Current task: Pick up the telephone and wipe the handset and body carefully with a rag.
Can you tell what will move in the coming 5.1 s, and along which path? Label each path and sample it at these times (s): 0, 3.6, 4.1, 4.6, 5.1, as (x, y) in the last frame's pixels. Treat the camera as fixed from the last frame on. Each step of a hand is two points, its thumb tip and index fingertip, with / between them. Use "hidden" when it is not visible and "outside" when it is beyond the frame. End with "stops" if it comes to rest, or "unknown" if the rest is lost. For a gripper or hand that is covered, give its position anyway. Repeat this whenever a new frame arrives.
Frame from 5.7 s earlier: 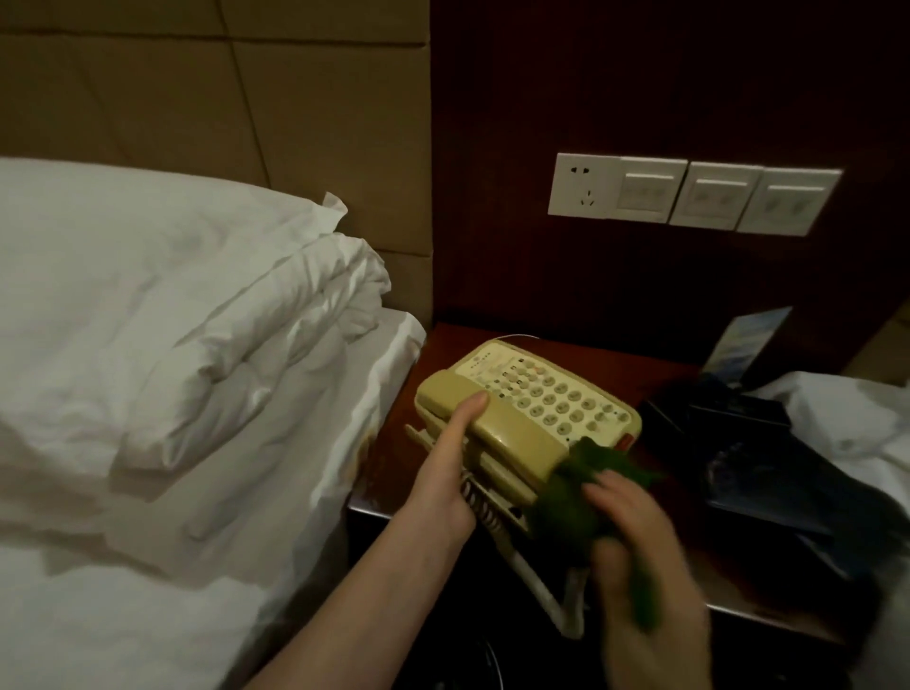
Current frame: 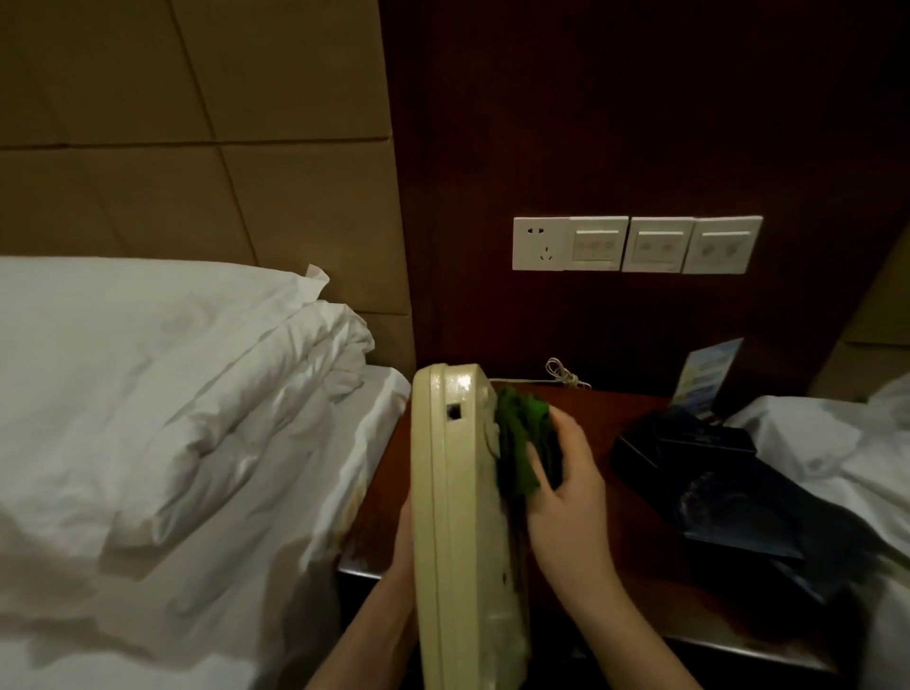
cream corded telephone: hidden hidden hidden (482, 527) (485, 554)
green rag: (525, 441) (526, 601) (516, 500) (506, 394) (519, 392)
right hand: (522, 439)/(525, 403) (515, 596)/(498, 560) unknown

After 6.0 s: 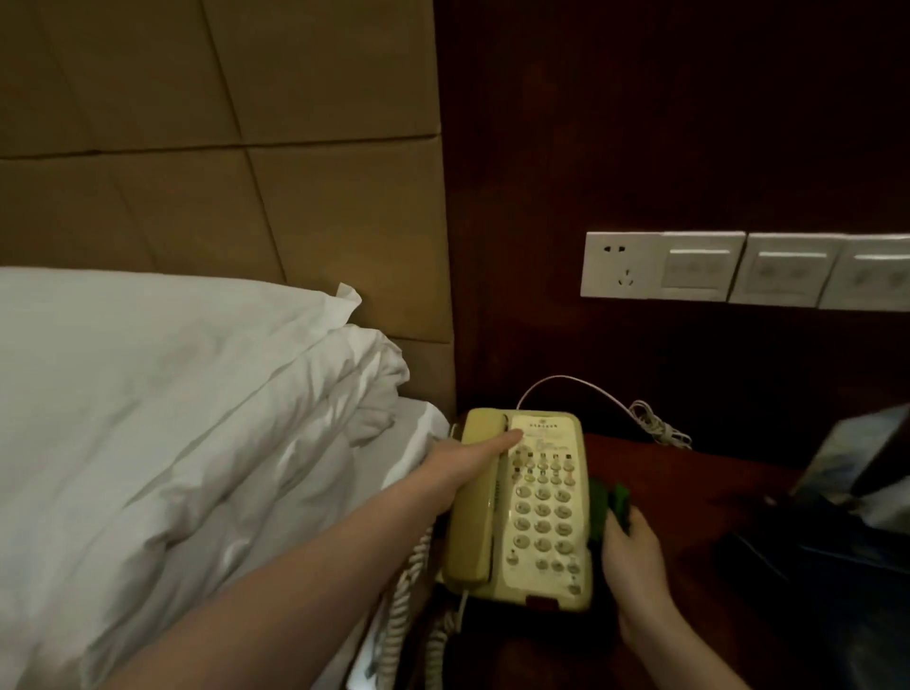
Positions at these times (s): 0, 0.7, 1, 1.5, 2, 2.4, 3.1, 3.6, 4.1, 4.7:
cream corded telephone: (523, 506) (503, 473) (470, 489) (470, 489) (470, 489) (470, 489) (470, 489) (470, 489) (498, 485) (483, 458)
green rag: (609, 509) (595, 471) (529, 384) (457, 429) (439, 468) (452, 462) (450, 512) (443, 516) (596, 486) (582, 495)
left hand: (528, 431)/(485, 452) (488, 396)/(471, 429) (455, 504)/(448, 490) (444, 499)/(441, 491) (447, 508)/(430, 486) (447, 506)/(419, 469) (433, 473)/(443, 463) (445, 467)/(453, 462) (482, 486)/(465, 447) (441, 462)/(424, 427)
right hand: (596, 499)/(596, 497) (597, 462)/(603, 470) (525, 382)/(522, 351) (451, 436)/(449, 419) (455, 477)/(433, 467) (463, 465)/(441, 459) (454, 522)/(430, 507) (456, 512)/(432, 510) (600, 487)/(590, 479) (588, 491)/(584, 480)

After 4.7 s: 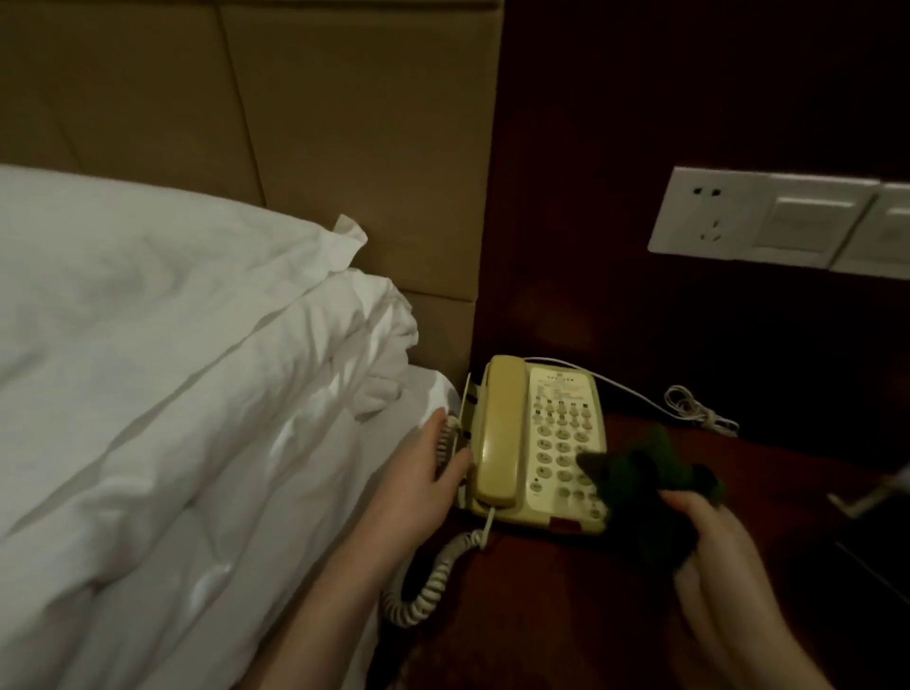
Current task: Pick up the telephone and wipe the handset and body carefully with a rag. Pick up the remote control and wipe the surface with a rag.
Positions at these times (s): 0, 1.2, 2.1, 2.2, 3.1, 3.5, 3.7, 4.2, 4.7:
green rag: (648, 492) outside outside outside outside outside outside outside outside
dark leather notepad holder: hidden outside outside outside outside (666, 666) (676, 650) outside outside
left hand: (467, 445)/(442, 401) outside (796, 657)/outside (697, 643)/outside (594, 603)/(696, 606) (535, 581)/(648, 568) (545, 592)/(630, 572) (578, 653)/(659, 647) outside
right hand: (658, 489)/(650, 474) outside outside outside outside outside outside outside outside

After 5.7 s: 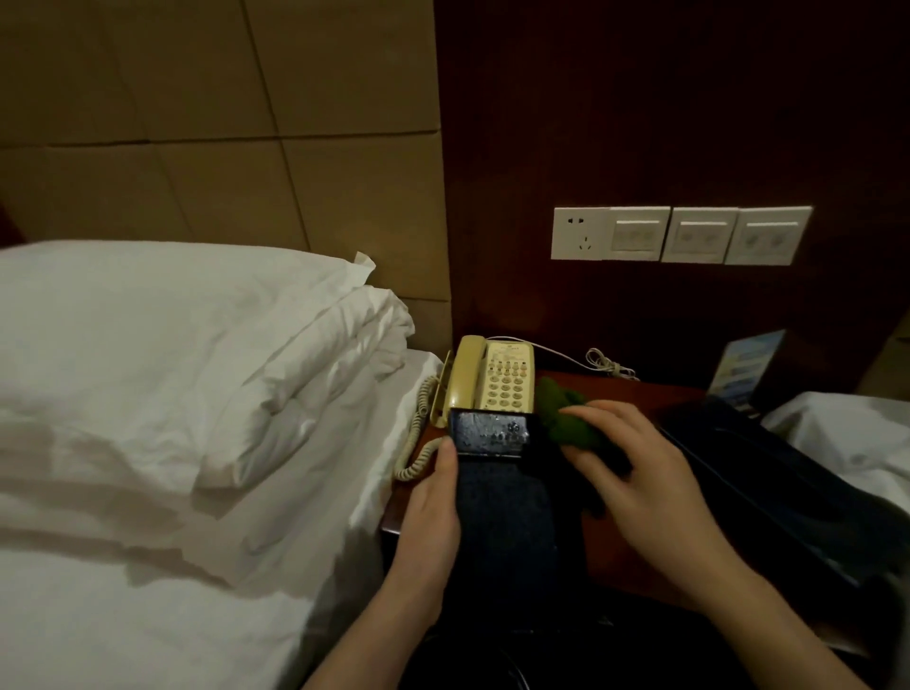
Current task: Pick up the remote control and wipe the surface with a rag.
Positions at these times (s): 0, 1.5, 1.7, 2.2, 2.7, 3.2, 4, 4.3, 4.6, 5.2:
green rag: (572, 424) (507, 549) (546, 497) (478, 531) (500, 455) (528, 451) (642, 519) (646, 526) (647, 530) (651, 521)
dark leather notepad holder: (509, 515) (501, 500) (509, 511) (509, 501) (537, 541) (527, 543) (547, 563) (557, 570) (562, 577) (577, 575)
left hand: (455, 444)/(486, 451) (429, 441)/(466, 448) (444, 439)/(479, 441) (436, 452)/(479, 459) (487, 461)/(521, 461) (466, 463)/(515, 470) (531, 509)/(501, 420) (536, 508)/(517, 434) (537, 511)/(517, 460) (554, 512)/(498, 475)
right hand: (571, 450)/(563, 410) (526, 594)/(503, 544) (555, 539)/(545, 487) (491, 612)/(468, 557) (505, 488)/(500, 436) (544, 493)/(529, 443) (656, 489)/(660, 463) (666, 497)/(652, 469) (669, 502)/(653, 473) (669, 485)/(641, 466)

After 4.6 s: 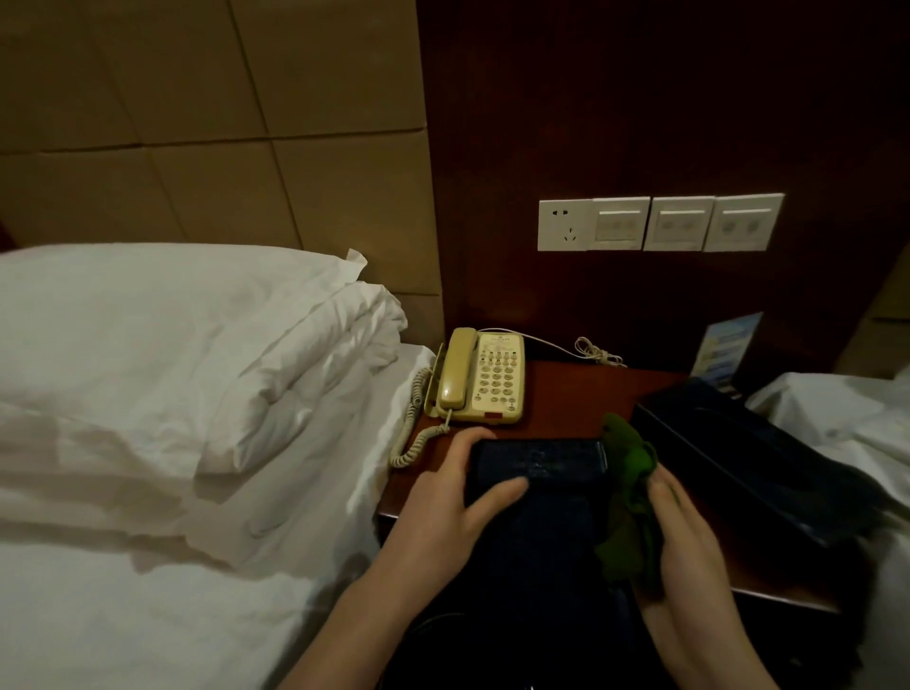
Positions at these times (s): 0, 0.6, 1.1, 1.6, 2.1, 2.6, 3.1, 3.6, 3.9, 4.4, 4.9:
green rag: (627, 498) (631, 490) (591, 498) (533, 482) (550, 445) (498, 446) (515, 453) (495, 461) (557, 429) (574, 381) (589, 423)
dark leather notepad holder: (547, 543) (562, 541) (547, 532) (539, 533) (526, 518) (510, 542) (522, 522) (520, 510) (509, 518) (531, 493) (525, 524)
left hand: (523, 482)/(504, 437) (538, 481)/(487, 453) (543, 495)/(525, 530) (487, 428)/(526, 433) (459, 418)/(514, 426) (445, 427)/(497, 430) (455, 410)/(501, 415) (447, 397)/(487, 410) (435, 401)/(472, 432) (451, 365)/(509, 392) (444, 387)/(492, 408)
right hand: (647, 471)/(633, 445) (647, 455)/(622, 440) (610, 461)/(610, 439) (516, 516)/(512, 464) (540, 477)/(544, 428) (498, 479)/(494, 423) (509, 492)/(503, 432) (488, 502)/(475, 441) (550, 459)/(549, 405) (569, 417)/(570, 362) (581, 456)/(584, 402)

